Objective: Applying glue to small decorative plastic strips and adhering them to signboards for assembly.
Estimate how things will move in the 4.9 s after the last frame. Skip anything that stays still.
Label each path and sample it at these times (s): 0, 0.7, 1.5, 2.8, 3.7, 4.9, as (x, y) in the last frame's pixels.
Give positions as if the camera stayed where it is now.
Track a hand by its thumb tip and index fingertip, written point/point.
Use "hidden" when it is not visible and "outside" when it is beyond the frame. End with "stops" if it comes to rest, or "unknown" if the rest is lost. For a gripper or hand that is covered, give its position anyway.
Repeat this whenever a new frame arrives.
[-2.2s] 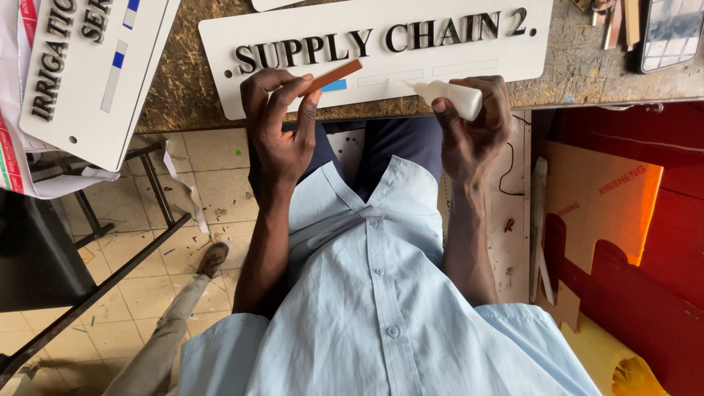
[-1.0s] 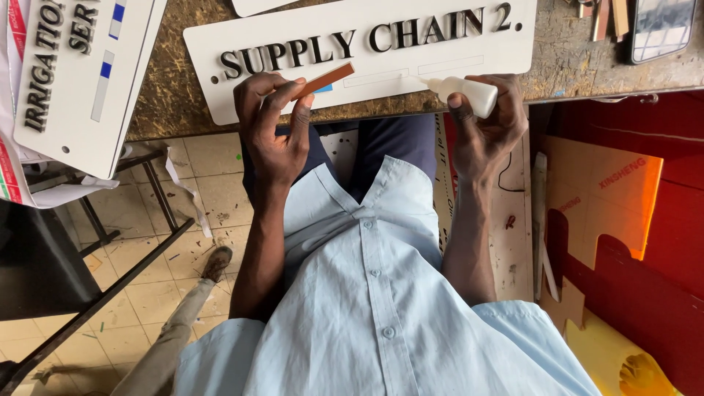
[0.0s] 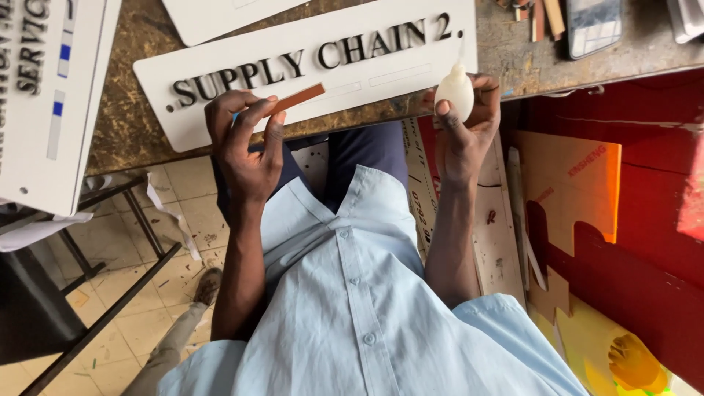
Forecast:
orange-brown plastic strip: (295, 99) (295, 93) (337, 122) (324, 95) (326, 96) (330, 95)
small white glue bottle: (454, 95) (515, 23) stops
left hand: (277, 111)/(274, 100) (279, 105)/(275, 96) (316, 125)/(318, 121) (289, 106)/(294, 96) (295, 105)/(296, 102) (294, 105)/(297, 104)
right hand: (442, 105)/(471, 87) (527, 59)/(535, 61) (364, 118)/(357, 110) (359, 87)/(354, 82) stops

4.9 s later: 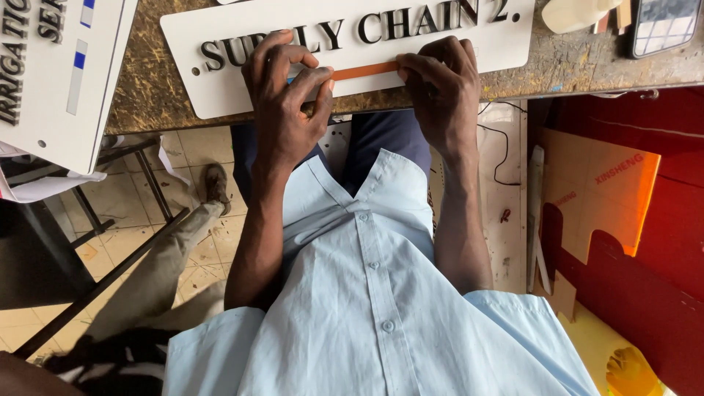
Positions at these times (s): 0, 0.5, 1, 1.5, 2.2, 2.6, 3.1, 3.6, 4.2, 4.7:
right hand: (403, 66)/(399, 61) (408, 65)/(401, 58) (413, 67)/(414, 65) (409, 72)/(410, 65) (409, 69)/(407, 61) (407, 65)/(402, 58) stops

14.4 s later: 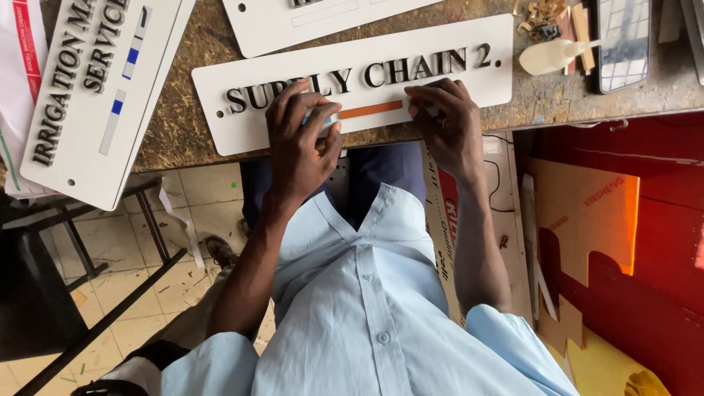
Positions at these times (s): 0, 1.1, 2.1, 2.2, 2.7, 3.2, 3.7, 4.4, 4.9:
white "Supply Chain 2" signboard: (354, 84) (351, 91) (364, 95) (366, 94) (355, 74) (280, 40) (273, 36) (250, 39) (231, 44)
left hand: (335, 121)/(339, 108) (247, 126)/(241, 110) (249, 121)/(184, 91) (246, 120)/(183, 90) (203, 163)/(202, 110) (368, 119)/(354, 96) (367, 124)/(360, 113) (358, 128)/(359, 119) (363, 127)/(361, 122)
right hand: (413, 106)/(404, 94) (439, 115)/(442, 102) (544, 118)/(539, 90) (533, 122)/(503, 120) (549, 137)/(506, 116) (523, 163)/(546, 131) (393, 142)/(402, 77) (375, 127)/(388, 67) (350, 142)/(353, 86)

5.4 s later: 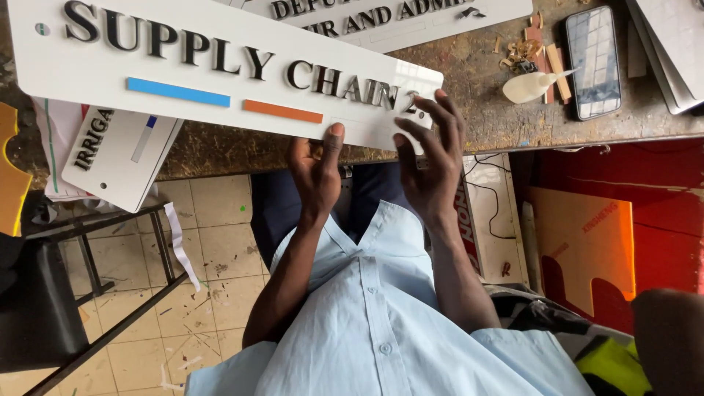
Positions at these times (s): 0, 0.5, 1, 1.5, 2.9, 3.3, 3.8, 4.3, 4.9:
white "Supply Chain 2" signboard: (233, 68) (230, 66) (282, 63) outside outside stops
white "Deputy Director HR and Admin" signboard: (385, 18) (385, 18) (385, 18) (385, 18) (385, 18) (385, 18) (380, 7) stops
left hand: (338, 133)/(334, 125) (330, 138)/(321, 123) (354, 133)/(345, 114) (465, 92)/(463, 46) (444, 93)/(445, 80) (350, 104)/(350, 84) (314, 95)/(312, 77) (314, 95)/(312, 83) (313, 93)/(309, 83)
right hand: (396, 133)/(395, 121) (392, 140)/(387, 115) (449, 156)/(439, 133) (612, 163)/(594, 139) (682, 117)/(694, 81) (429, 107)/(420, 89) (417, 48)/(446, 20) (453, 32)/outside (426, 21)/outside

